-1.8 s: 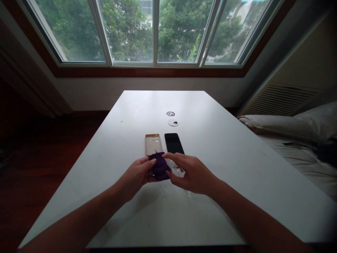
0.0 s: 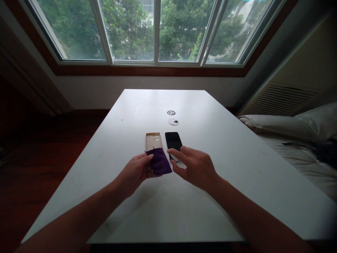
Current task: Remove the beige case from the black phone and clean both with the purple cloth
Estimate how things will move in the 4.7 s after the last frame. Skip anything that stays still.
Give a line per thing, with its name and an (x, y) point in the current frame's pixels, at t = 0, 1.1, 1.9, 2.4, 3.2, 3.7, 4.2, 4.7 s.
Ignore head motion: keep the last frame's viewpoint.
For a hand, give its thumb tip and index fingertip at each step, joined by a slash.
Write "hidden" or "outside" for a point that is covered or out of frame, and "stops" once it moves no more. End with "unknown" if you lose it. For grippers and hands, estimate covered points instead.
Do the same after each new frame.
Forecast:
purple cloth: (160, 162) (161, 164) (161, 165) (161, 166) (152, 162) (146, 161) (145, 156) (144, 155)
left hand: (155, 156)/(160, 155) (157, 157)/(162, 157) (158, 157)/(163, 157) (157, 157)/(162, 157) (154, 150)/(156, 151) (148, 144)/(149, 152) (145, 143)/(148, 146) (148, 147)/(148, 146)
right hand: (175, 160)/(169, 151) (174, 159)/(169, 150) (173, 161)/(168, 151) (173, 162)/(168, 154) (176, 159)/(176, 140) (175, 164)/(174, 146) (162, 207)/(159, 192) (165, 195)/(157, 189)

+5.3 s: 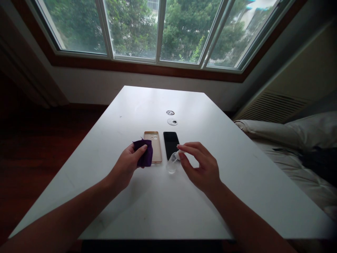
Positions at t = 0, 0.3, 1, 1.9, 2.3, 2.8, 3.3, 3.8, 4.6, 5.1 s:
purple cloth: (144, 154) (144, 154) (143, 152) (159, 153) (175, 144) (179, 144) (182, 143) (181, 143) (166, 155) (157, 165)
beige phone case: (154, 148) (154, 148) (154, 148) (154, 148) (154, 148) (151, 155) (151, 153) (150, 169) (158, 179) (156, 182)
clear spray bottle: (173, 164) (174, 164) (217, 139) (220, 136) stops
left hand: (149, 146)/(147, 144) (149, 146)/(148, 144) (145, 142)/(145, 141) (157, 152)/(158, 149) (152, 155)/(152, 148) (142, 150)/(144, 143) (145, 143)/(145, 146) (154, 150)/(147, 164) (157, 150)/(170, 159) (148, 144)/(167, 149)
right hand: (182, 157)/(177, 148) (180, 158)/(178, 149) (225, 125)/(229, 121) (161, 159)/(158, 153) (177, 144)/(175, 142) (180, 143)/(179, 139) (183, 142)/(182, 138) (181, 143)/(180, 138) (165, 159)/(159, 146) (158, 177)/(150, 162)

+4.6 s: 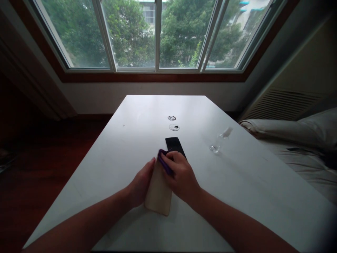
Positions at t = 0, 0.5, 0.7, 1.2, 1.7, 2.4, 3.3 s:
purple cloth: (166, 163) (157, 173) (157, 177) (178, 150) (162, 157) (154, 186) (155, 181)
beige phone case: (158, 187) (160, 188) (157, 185) (157, 185) (157, 186) (144, 173) (135, 175)
left hand: (157, 158)/(171, 166) (148, 153)/(167, 157) (147, 152)/(167, 160) (152, 155)/(171, 174) (154, 158)/(160, 153) (135, 154)/(138, 141) (138, 175)/(143, 152)
right hand: (165, 167)/(159, 154) (159, 186)/(150, 170) (159, 192)/(147, 178) (179, 154)/(177, 144) (172, 168)/(159, 157) (162, 193)/(153, 192) (161, 186)/(149, 176)

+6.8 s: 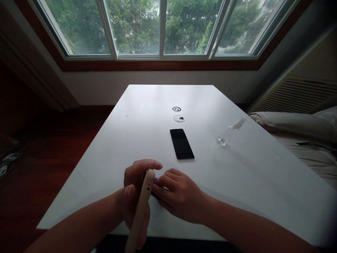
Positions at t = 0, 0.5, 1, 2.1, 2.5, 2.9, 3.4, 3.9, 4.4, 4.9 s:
purple cloth: (156, 182) (165, 176) (154, 177) (171, 166) (153, 166) (162, 166) (158, 176) (160, 157) (161, 175) (165, 179)
beige phone case: (140, 209) (136, 201) (137, 186) (146, 163) (146, 164) (152, 166) (165, 175) (159, 172) (153, 167) (154, 168)
left hand: (149, 226)/(125, 184) outside/(124, 178) (127, 218)/(129, 162) (132, 161)/(140, 136) (137, 142)/(154, 144) (138, 144)/(157, 142) (156, 154)/(156, 136) (153, 143)/(154, 136) (152, 146)/(151, 135) unknown
right hand: (156, 196)/(150, 189) (167, 176)/(160, 170) (158, 181)/(150, 173) (173, 154)/(169, 158) (157, 177)/(151, 169) (161, 163)/(158, 163) (166, 161)/(163, 169) (167, 167)/(160, 153) (166, 191)/(156, 182) (168, 191)/(165, 188)

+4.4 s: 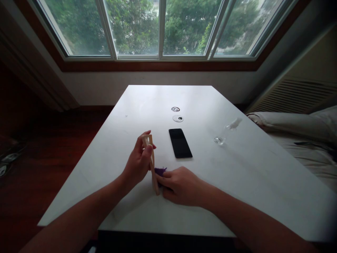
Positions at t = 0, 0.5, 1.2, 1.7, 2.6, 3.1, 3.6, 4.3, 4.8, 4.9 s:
purple cloth: (160, 173) (163, 177) (166, 182) (164, 170) (169, 173) (165, 168) (164, 172) (163, 182) (181, 166) (182, 164)
beige phone case: (152, 164) (153, 165) (155, 167) (157, 163) (158, 163) (155, 160) (156, 162) (155, 158) (164, 157) (165, 155)
right hand: (164, 188)/(155, 180) (167, 188)/(163, 185) (173, 186)/(163, 187) (168, 177)/(159, 166) (172, 176)/(164, 170) (166, 177)/(160, 169) (166, 186)/(160, 183) (164, 180)/(158, 185) (185, 160)/(180, 163) (186, 157)/(184, 162)

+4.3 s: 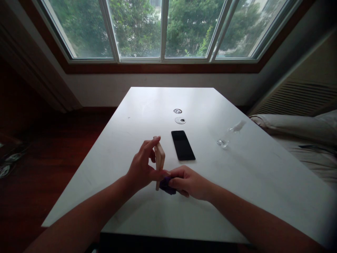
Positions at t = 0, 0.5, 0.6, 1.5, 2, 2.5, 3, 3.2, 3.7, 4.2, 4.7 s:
purple cloth: (167, 185) (186, 170) (187, 167) (184, 146) (178, 159) (181, 161) (182, 161) (181, 160) (182, 159) (182, 153) (177, 153)
beige phone case: (159, 161) (168, 159) (169, 157) (163, 169) (170, 179) (173, 183) (169, 179) (171, 180) (167, 177) (167, 174) (164, 170)
left hand: (168, 177)/(159, 139) (176, 188)/(167, 139) (176, 185)/(164, 139) (168, 159)/(166, 153) (173, 170)/(175, 167) (177, 174)/(178, 174) (173, 169)/(172, 166) (176, 171)/(174, 169) (172, 164)/(170, 162) (171, 162)/(168, 162) (166, 155)/(165, 156)
right hand: (168, 183)/(162, 188) (190, 163)/(184, 166) (191, 160)/(188, 165) (186, 149)/(182, 144) (176, 159)/(175, 145) (179, 152)/(175, 157) (177, 158)/(173, 153) (178, 153)/(175, 157) (179, 159)/(173, 148) (186, 144)/(175, 149) (182, 145)/(172, 150)

